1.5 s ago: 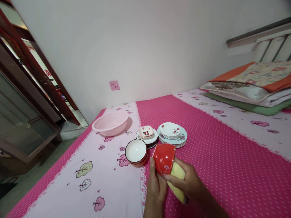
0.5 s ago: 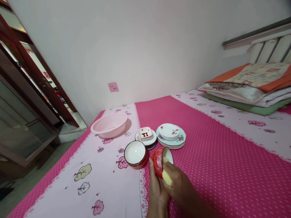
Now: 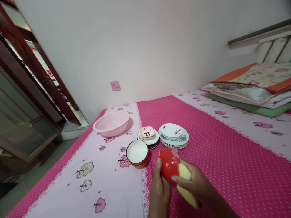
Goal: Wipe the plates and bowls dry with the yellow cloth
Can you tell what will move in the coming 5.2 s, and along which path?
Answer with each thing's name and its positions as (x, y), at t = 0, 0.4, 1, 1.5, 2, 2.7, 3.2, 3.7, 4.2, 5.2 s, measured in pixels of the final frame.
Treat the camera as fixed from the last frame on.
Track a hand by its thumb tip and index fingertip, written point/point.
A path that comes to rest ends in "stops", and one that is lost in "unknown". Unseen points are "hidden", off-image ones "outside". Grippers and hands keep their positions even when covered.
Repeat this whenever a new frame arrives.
yellow cloth: (186, 183) (176, 175) (174, 176) (189, 181) (189, 181) (192, 176) (188, 172) (193, 174) (193, 171) (189, 172)
left hand: (159, 158)/(165, 154) (157, 157)/(166, 155) (158, 157)/(166, 154) (156, 157)/(164, 152) (165, 159)/(169, 155) (165, 161)/(164, 151) (159, 161)/(159, 152) (155, 159)/(161, 153) (164, 164)/(156, 149) (151, 156)/(157, 151)
right hand: (171, 177)/(165, 162) (170, 179)/(163, 167) (169, 178)/(162, 167) (177, 173)/(172, 159) (176, 170)/(172, 156) (180, 183)/(171, 167) (177, 174)/(172, 159) (182, 177)/(176, 167) (187, 166)/(177, 151) (184, 157)/(176, 151)

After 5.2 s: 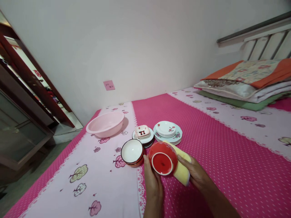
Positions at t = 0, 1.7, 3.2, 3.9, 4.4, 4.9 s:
red floral bowl: (163, 159) (163, 174) hidden (165, 175) (162, 174) (165, 174)
yellow cloth: (182, 168) (170, 168) (187, 176) (175, 173) (176, 171) (185, 179)
left hand: (146, 155)/(151, 150) (154, 157)/(159, 171) unknown
right hand: (177, 154)/(170, 148) (167, 165)/(161, 152) (176, 155)/(173, 159) (170, 160)/(167, 153) (171, 158)/(167, 150) (178, 155)/(170, 155)

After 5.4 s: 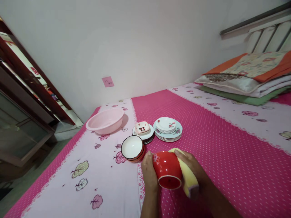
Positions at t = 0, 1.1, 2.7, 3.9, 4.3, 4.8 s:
red floral bowl: (167, 170) hidden (164, 154) (159, 153) (157, 152) (169, 154)
yellow cloth: (188, 174) (182, 172) (180, 172) (175, 160) (173, 160) (179, 151)
right hand: (174, 150)/(171, 157) (173, 148)/(168, 146) (181, 150)/(176, 151) (175, 152)/(176, 148) (174, 159)/(170, 154) (180, 156)/(173, 146)

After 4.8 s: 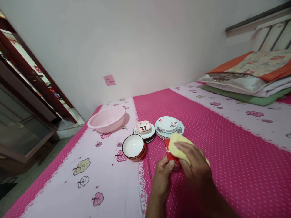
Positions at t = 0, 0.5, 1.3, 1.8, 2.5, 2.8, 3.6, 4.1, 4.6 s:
yellow cloth: (182, 150) (189, 158) (192, 167) (201, 154) (194, 186) stops
left hand: (176, 161)/(178, 152) (171, 158)/(173, 150) (159, 153)/(159, 150) (158, 152)/(159, 148) (170, 154)/(170, 147) (184, 165)/(193, 160) (161, 151)/(161, 145) (153, 148)/(165, 149) (158, 148)/(164, 151)
right hand: (182, 155)/(175, 146) (187, 145)/(183, 141) (189, 148)/(186, 146) (199, 147)/(197, 144) (183, 148)/(180, 142) (178, 150)/(177, 141) (185, 145)/(176, 143) (182, 147)/(175, 155) (183, 145)/(174, 156)

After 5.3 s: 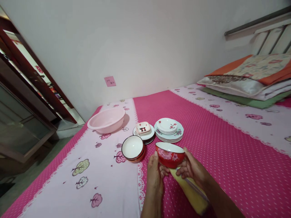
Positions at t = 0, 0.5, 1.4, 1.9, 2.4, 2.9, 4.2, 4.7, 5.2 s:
red floral bowl: (170, 155) (168, 155) (163, 147) (162, 146) (162, 146) (162, 147) (165, 148) stops
orange bowl with white inside: (133, 148) (133, 148) (133, 148) (133, 148) (133, 148) (133, 148) (125, 156) (125, 158) (111, 162)
left hand: (158, 151)/(160, 157) (156, 150)/(163, 153) (160, 152)/(160, 152) (159, 152)/(159, 150) (159, 153)/(160, 152) (158, 152)/(159, 152) (127, 159)/(126, 157) (124, 166)/(124, 157) (112, 175)/(113, 162)
right hand: (183, 147)/(173, 158) (178, 149)/(173, 158) (172, 156)/(171, 147) (171, 157)/(170, 149) (172, 157)/(170, 149) (172, 159)/(170, 151) (170, 153)/(170, 153) stops

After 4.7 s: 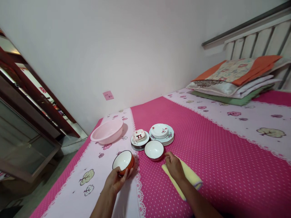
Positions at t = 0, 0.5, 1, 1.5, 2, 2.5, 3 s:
yellow cloth: (186, 176) (186, 176) (186, 176) (186, 176) (180, 177) (178, 177) (179, 173)
orange bowl with white inside: (124, 163) (112, 166) (135, 145) (142, 153) stops
left hand: (124, 170)/(125, 163) (114, 178)/(115, 168) (131, 152)/(132, 148) (137, 154)/(140, 152) (138, 155)/(140, 151) (138, 155)/(139, 151) (135, 154)/(138, 150)
right hand: (163, 155)/(164, 155) (163, 155)/(164, 155) (164, 155)/(164, 155) (165, 153)/(166, 155) (182, 161)/(185, 160) (184, 167)/(180, 167) (176, 184)/(173, 168)

